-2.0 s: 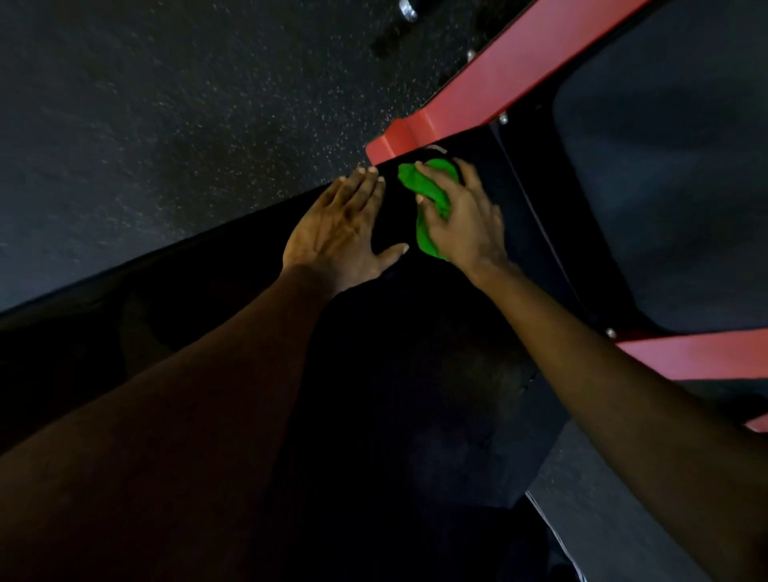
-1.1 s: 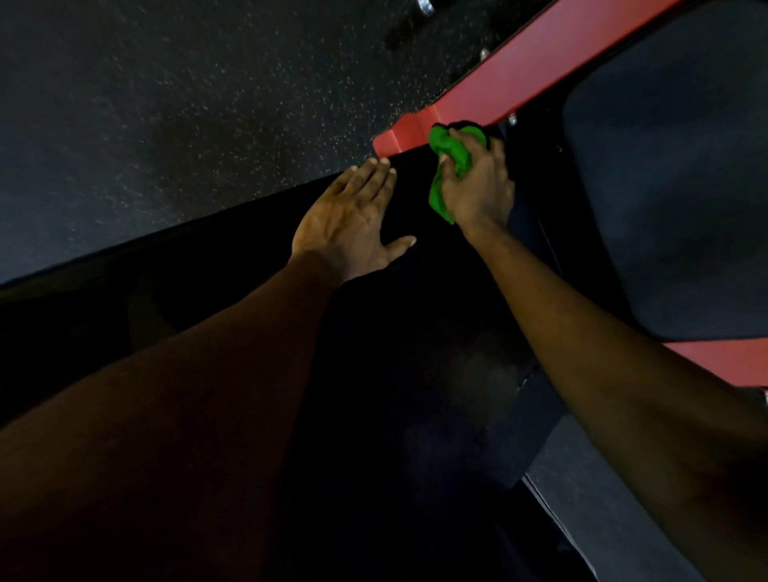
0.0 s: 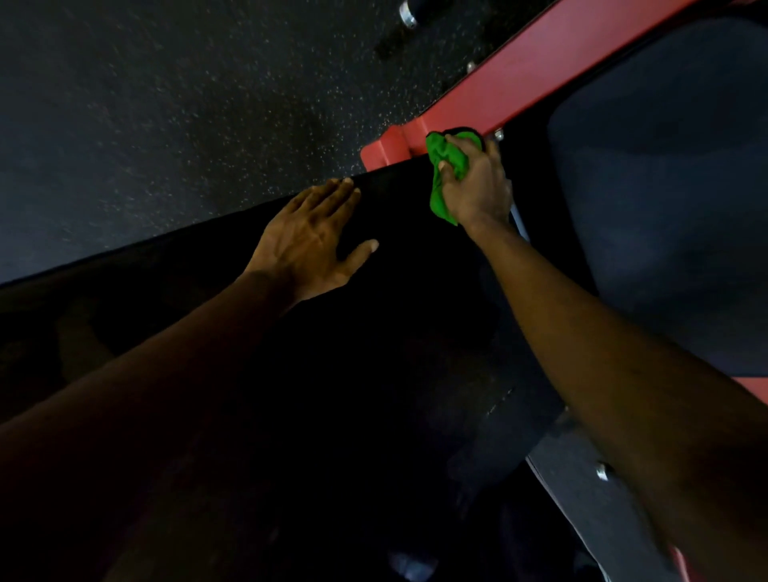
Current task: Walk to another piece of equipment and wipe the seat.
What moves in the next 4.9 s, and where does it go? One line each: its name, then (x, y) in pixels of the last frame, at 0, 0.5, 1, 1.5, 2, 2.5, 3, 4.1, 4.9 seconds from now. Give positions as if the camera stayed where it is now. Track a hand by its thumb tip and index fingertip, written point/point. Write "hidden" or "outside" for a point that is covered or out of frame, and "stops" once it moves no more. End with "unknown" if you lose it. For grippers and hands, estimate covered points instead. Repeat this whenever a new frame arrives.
green and black cleaning cloth: (451, 169) (451, 174) (451, 182) (463, 158) (480, 162) (482, 180) (484, 209) (514, 283) (488, 201)
left hand: (372, 237)/(351, 183) (398, 190)/(379, 159) (402, 189)/(381, 153) (402, 191)/(404, 159) (406, 192)/(410, 166) stops
right hand: (446, 164)/(452, 133) (448, 173)/(450, 139) (451, 186)/(449, 149) (465, 160)/(465, 128) (478, 161)/(480, 134) (479, 183)/(487, 153) (479, 209)/(492, 178) (508, 280)/(523, 251) (487, 200)/(499, 176)

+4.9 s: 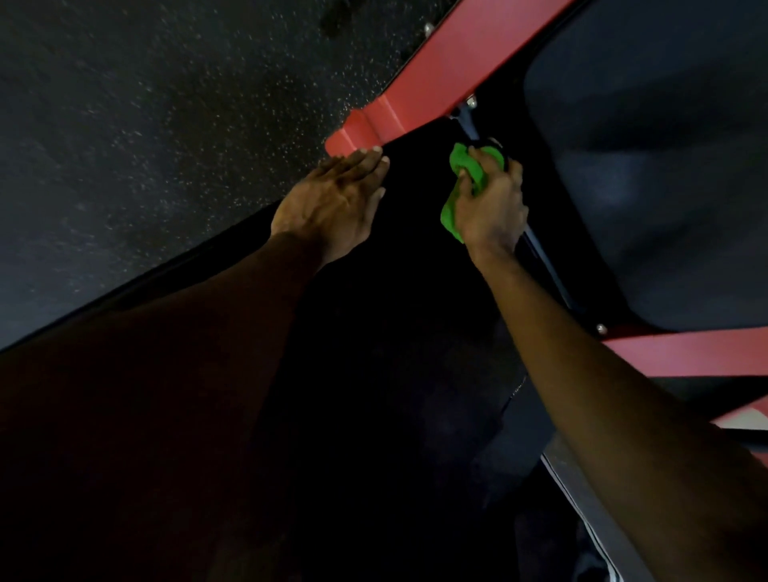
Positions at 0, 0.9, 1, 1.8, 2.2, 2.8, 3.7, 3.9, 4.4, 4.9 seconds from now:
green and black cleaning cloth: (470, 182) (536, 305) (534, 304) (512, 324) (548, 324) (546, 330) (523, 419) (542, 381) (513, 448) (546, 414)
left hand: (374, 188)/(376, 159) (389, 197)/(385, 161) (423, 223)/(422, 187) (472, 305)/(463, 228) (489, 332)/(483, 264) (489, 333)/(483, 263) (492, 340)/(487, 287) (490, 364)/(485, 313) (484, 371)/(479, 321) (505, 381)/(499, 334)
right hand: (469, 182)/(478, 152) (528, 306)/(540, 278) (529, 303)/(541, 275) (506, 336)/(514, 298) (542, 329)/(551, 295) (540, 338)/(549, 304) (520, 422)/(524, 385) (541, 381)/(547, 348) (512, 446)/(515, 408) (546, 416)/(554, 382)

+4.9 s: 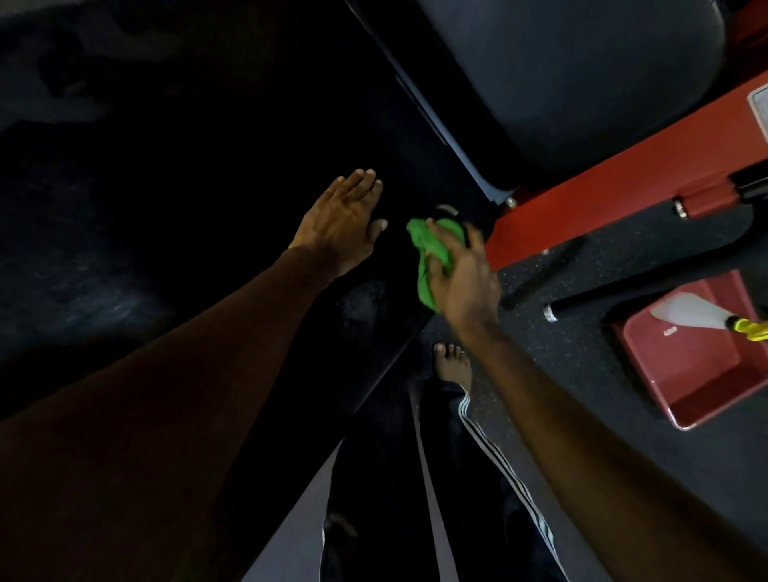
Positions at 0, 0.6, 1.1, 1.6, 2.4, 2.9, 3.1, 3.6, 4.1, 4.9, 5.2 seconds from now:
green and black cleaning cloth: (433, 254) (459, 248) (462, 239) (472, 214) (471, 231) (469, 237) (470, 237) (455, 251) (474, 265) (456, 300) (450, 310)
left hand: (382, 216)/(374, 170) (394, 224)/(374, 171) (399, 223)/(377, 171) (397, 226)/(376, 172) (402, 250)/(392, 205) (402, 250)/(390, 203) (404, 251)/(391, 204) (400, 251)/(388, 205) (406, 312)/(374, 245) (381, 380)/(346, 313) (382, 389)/(343, 324)
right hand: (434, 256)/(436, 217) (453, 246)/(464, 213) (454, 241)/(466, 209) (473, 209)/(482, 185) (467, 231)/(477, 208) (462, 233)/(474, 209) (465, 238)/(473, 211) (452, 249)/(453, 220) (468, 262)/(472, 236) (443, 301)/(445, 278) (444, 312)/(444, 287)

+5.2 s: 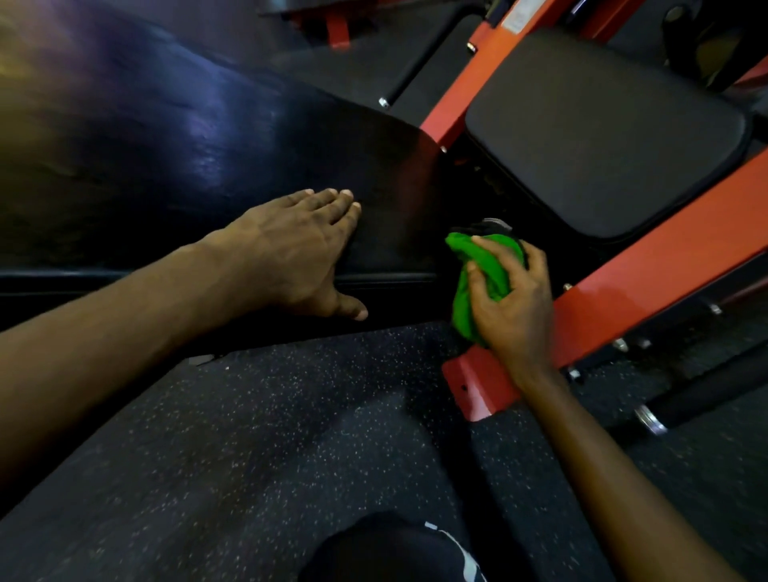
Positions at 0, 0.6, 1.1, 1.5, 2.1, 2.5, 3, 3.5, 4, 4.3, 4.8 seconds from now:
green and black cleaning cloth: (484, 275) (423, 283) (372, 254) (375, 193) (312, 172) (373, 189) (361, 208) (369, 259) (448, 279) (449, 274) (404, 268)
left hand: (368, 311)/(359, 193) (315, 316)/(302, 188) (317, 313)/(304, 185) (320, 310)/(306, 185) (320, 310)/(305, 184) (318, 313)/(305, 184) (319, 316)/(303, 188) (323, 320)/(304, 188) (365, 316)/(369, 209) (340, 317)/(334, 194) (269, 323)/(246, 186)
right hand: (475, 266)/(478, 236) (408, 285)/(407, 243) (361, 233)/(353, 208) (357, 175)/(356, 162) (307, 157)/(306, 143) (356, 163)/(358, 156) (335, 216)/(341, 180) (373, 274)/(384, 221) (439, 280)/(449, 250) (446, 261)/(440, 248) (402, 249)/(400, 234)

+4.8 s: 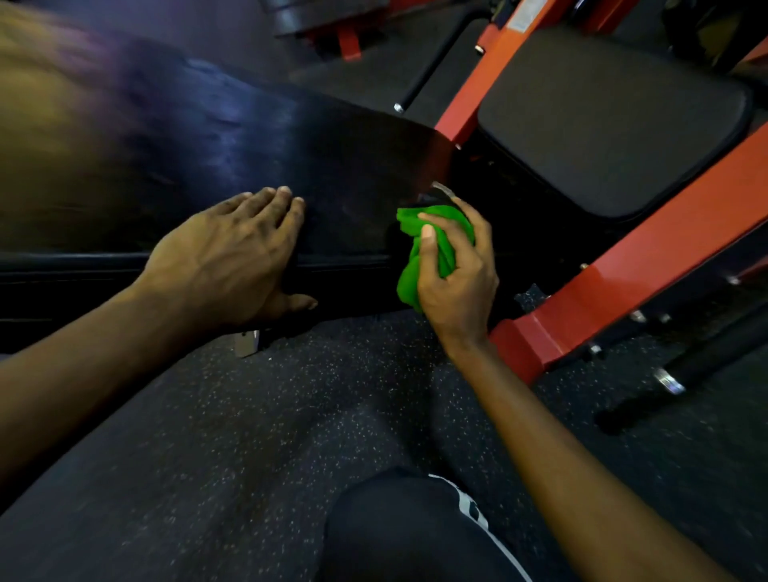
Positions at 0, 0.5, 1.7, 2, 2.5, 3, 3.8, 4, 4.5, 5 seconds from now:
green and black cleaning cloth: (432, 247) (455, 243) (417, 241) (346, 249) (283, 239) (254, 229) (266, 228) (321, 226) (289, 233) (114, 236)
left hand: (324, 294)/(299, 185) (321, 293)/(303, 185) (276, 298)/(246, 178) (267, 298)/(235, 172) (185, 301)/(147, 170) (188, 300)/(150, 164) (112, 297)/(57, 169) (114, 297)/(58, 171) (111, 300)/(58, 164) (4, 305)/outside
right hand: (430, 230)/(427, 219) (448, 232)/(446, 220) (410, 222)/(408, 216) (341, 244)/(338, 220) (274, 224)/(271, 207) (240, 201)/(239, 191) (255, 210)/(249, 187) (312, 207)/(306, 188) (268, 221)/(262, 197) (79, 218)/(84, 192)

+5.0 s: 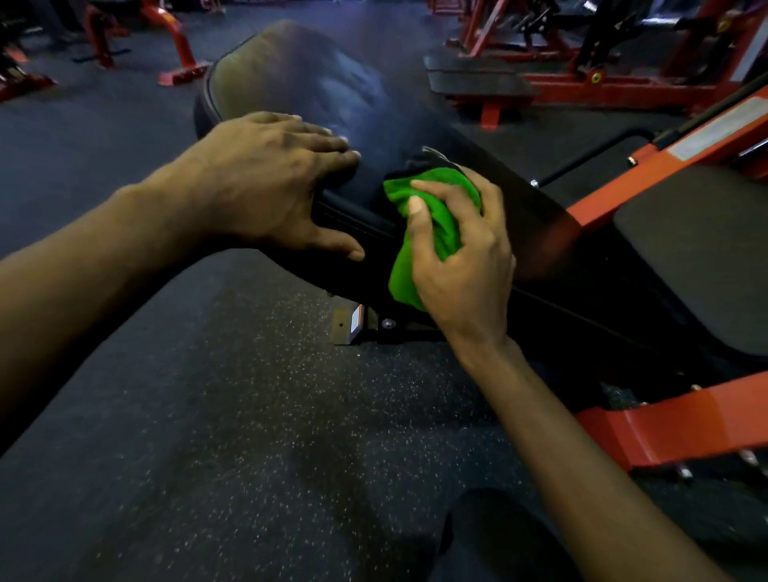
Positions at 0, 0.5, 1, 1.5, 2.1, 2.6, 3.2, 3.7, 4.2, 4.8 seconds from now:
green and black cleaning cloth: (430, 224) (409, 222) (399, 244) (327, 240) (313, 243) (312, 242) (439, 290) (438, 287) (430, 282) (432, 239)
left hand: (364, 244)/(356, 137) (316, 243)/(318, 135) (283, 238)/(282, 117) (265, 228)/(276, 94) (254, 219)/(268, 93) (251, 226)/(264, 107) (300, 231)/(306, 66) (358, 251)/(346, 138) (355, 239)/(353, 155) (320, 168)/(339, 130)
right hand: (423, 206)/(424, 189) (400, 189)/(401, 177) (392, 233)/(399, 205) (316, 253)/(284, 232) (306, 249)/(267, 233) (311, 250)/(272, 234) (431, 309)/(418, 301) (447, 302)/(423, 287) (429, 282)/(416, 258) (450, 243)/(426, 197)

